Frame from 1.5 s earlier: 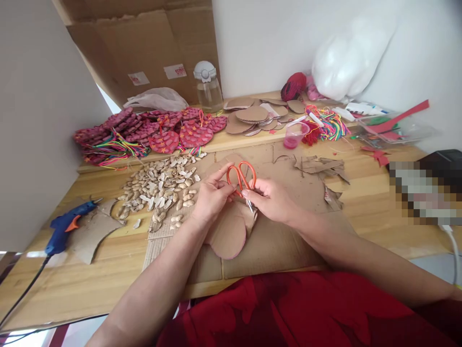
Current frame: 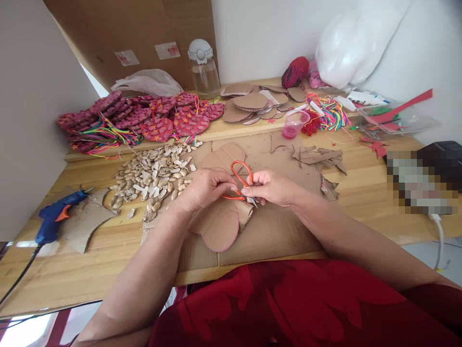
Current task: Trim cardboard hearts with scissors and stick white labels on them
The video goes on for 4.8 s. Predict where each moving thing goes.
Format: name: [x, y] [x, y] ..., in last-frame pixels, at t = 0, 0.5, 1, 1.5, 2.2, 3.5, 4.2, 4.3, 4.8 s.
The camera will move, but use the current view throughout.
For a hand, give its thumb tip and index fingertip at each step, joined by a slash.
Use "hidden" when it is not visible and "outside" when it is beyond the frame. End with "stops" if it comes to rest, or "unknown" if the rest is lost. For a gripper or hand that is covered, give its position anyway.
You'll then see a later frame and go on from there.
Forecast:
orange-handled scissors: [243, 187] [249, 172] [243, 183] [247, 169] [238, 177] [238, 174] [238, 180] [240, 178] [241, 174]
left hand: [238, 185]/[239, 191] [227, 163]/[232, 159] [237, 177]/[238, 185] [226, 161]/[219, 147] [223, 174]/[232, 174] [229, 173]/[232, 176] [223, 172]/[229, 171] [224, 170]/[231, 167] [235, 171]/[235, 175]
right hand: [237, 194]/[246, 194] [245, 175]/[250, 180] [240, 192]/[247, 191] [245, 171]/[248, 177] [241, 185]/[248, 191] [243, 183]/[250, 191] [243, 191]/[251, 197] [241, 189]/[250, 196] [242, 183]/[245, 189]

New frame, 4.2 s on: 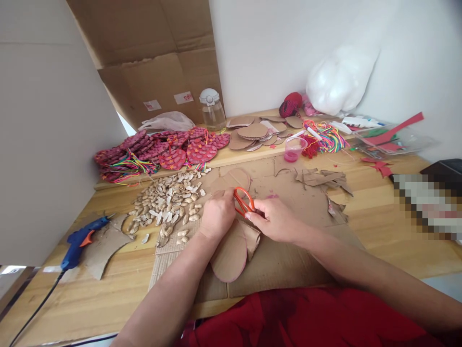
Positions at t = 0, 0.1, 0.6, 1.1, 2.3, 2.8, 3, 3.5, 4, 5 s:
orange-handled scissors: [245, 204] [246, 202] [247, 199] [247, 204] [270, 182] [259, 193] [259, 191] [263, 190] [248, 223] [266, 198]
cardboard heart with untrimmed flap: [231, 250] [231, 250] [231, 250] [231, 250] [231, 250] [231, 250] [231, 250] [231, 250] [231, 250] [221, 174]
trimmed cardboard heart: [234, 182] [234, 182] [234, 182] [234, 182] [234, 182] [237, 188] [236, 188] [234, 182] [237, 182] [237, 156]
left hand: [231, 196]/[237, 195] [231, 195]/[238, 191] [242, 196]/[242, 200] [231, 195]/[237, 192] [218, 184]/[217, 180] [229, 193]/[218, 179] [231, 190]/[219, 175] [229, 187]/[228, 182] [221, 181]/[222, 178] [217, 180]/[208, 174]
right hand: [250, 215]/[258, 221] [248, 214]/[256, 221] [249, 207]/[252, 213] [246, 211]/[250, 216] [257, 181]/[262, 185] [249, 195]/[253, 196] [249, 194]/[254, 195] [251, 190]/[258, 194] [246, 239]/[252, 229] [252, 197]/[265, 204]

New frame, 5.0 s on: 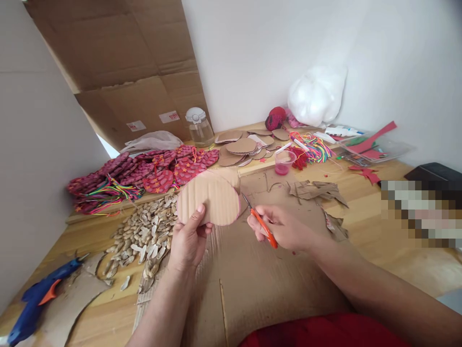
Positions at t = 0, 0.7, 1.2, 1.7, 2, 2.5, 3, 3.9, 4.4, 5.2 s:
cardboard heart with untrimmed flap: [209, 200] [218, 205] [212, 211] [213, 212] [213, 212] [213, 211] [213, 213] [211, 211] [212, 211] [207, 212]
left hand: [206, 205]/[196, 199] [215, 212]/[206, 205] [231, 220]/[224, 213] [233, 222]/[223, 218] [233, 221]/[222, 217] [232, 221]/[225, 218] [235, 225]/[228, 222] [234, 225]/[223, 213] [218, 215]/[207, 199] [218, 212]/[194, 195]
right hand: [244, 224]/[260, 228] [248, 220]/[261, 228] [243, 227]/[260, 235] [245, 226]/[262, 235] [244, 225]/[261, 236] [244, 226]/[262, 237] [244, 227]/[261, 239] [243, 227]/[266, 238] [241, 228]/[260, 239] [241, 226]/[259, 242]

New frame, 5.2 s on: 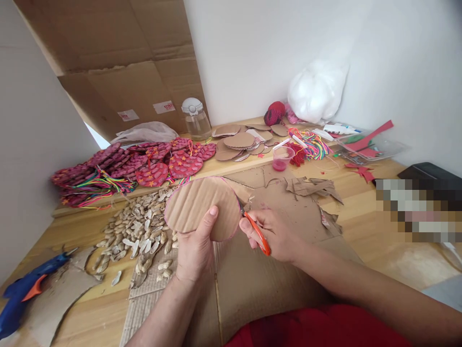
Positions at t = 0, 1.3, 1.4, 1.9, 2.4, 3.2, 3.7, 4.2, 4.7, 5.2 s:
orange-handled scissors: [254, 227] [258, 221] [259, 218] [249, 239] stops
cardboard heart with untrimmed flap: [203, 207] [211, 207] [217, 204] [206, 236] [208, 244] stops
left hand: [214, 207]/[190, 190] [218, 208]/[203, 191] [187, 196]/[196, 188] [208, 206]/[204, 219] [208, 208]/[201, 224] [207, 208]/[200, 225] [206, 208]/[199, 226] [206, 208]/[199, 225] stops
right hand: [238, 221]/[256, 238] [242, 216]/[257, 229] [242, 214]/[258, 227] [232, 244]/[255, 245] [232, 244]/[251, 249] [232, 244]/[253, 249] [231, 244]/[253, 248] [231, 248]/[253, 249] [230, 247]/[251, 250] [230, 244]/[250, 255]

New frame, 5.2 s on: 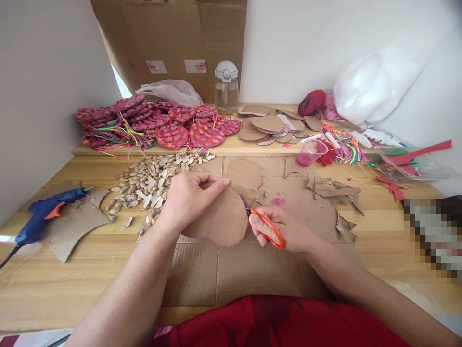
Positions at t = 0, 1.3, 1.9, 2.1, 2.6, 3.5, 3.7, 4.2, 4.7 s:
cardboard heart with untrimmed flap: [219, 215] [222, 224] [221, 224] [221, 225] [222, 224] [220, 223] [221, 219] [223, 215] [222, 213]
left hand: [228, 180]/[217, 193] [234, 188]/[222, 202] [233, 188]/[221, 202] [232, 186]/[220, 202] [233, 187]/[222, 201] [233, 186]/[222, 200] [232, 184]/[223, 195] [232, 183]/[215, 196] [230, 183]/[215, 195]

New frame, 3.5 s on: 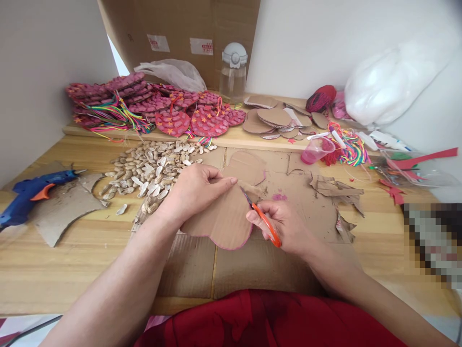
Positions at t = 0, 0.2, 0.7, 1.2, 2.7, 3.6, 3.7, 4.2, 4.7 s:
cardboard heart with untrimmed flap: [220, 216] [221, 212] [223, 208] [222, 206] [224, 215] [226, 213] stops
right hand: [246, 216]/[262, 227] [246, 215]/[264, 226] [246, 213]/[265, 226] [245, 218]/[259, 229] [249, 217]/[265, 226] [253, 211]/[264, 225] [252, 211]/[265, 225] [252, 209]/[266, 223] [247, 214]/[265, 223]

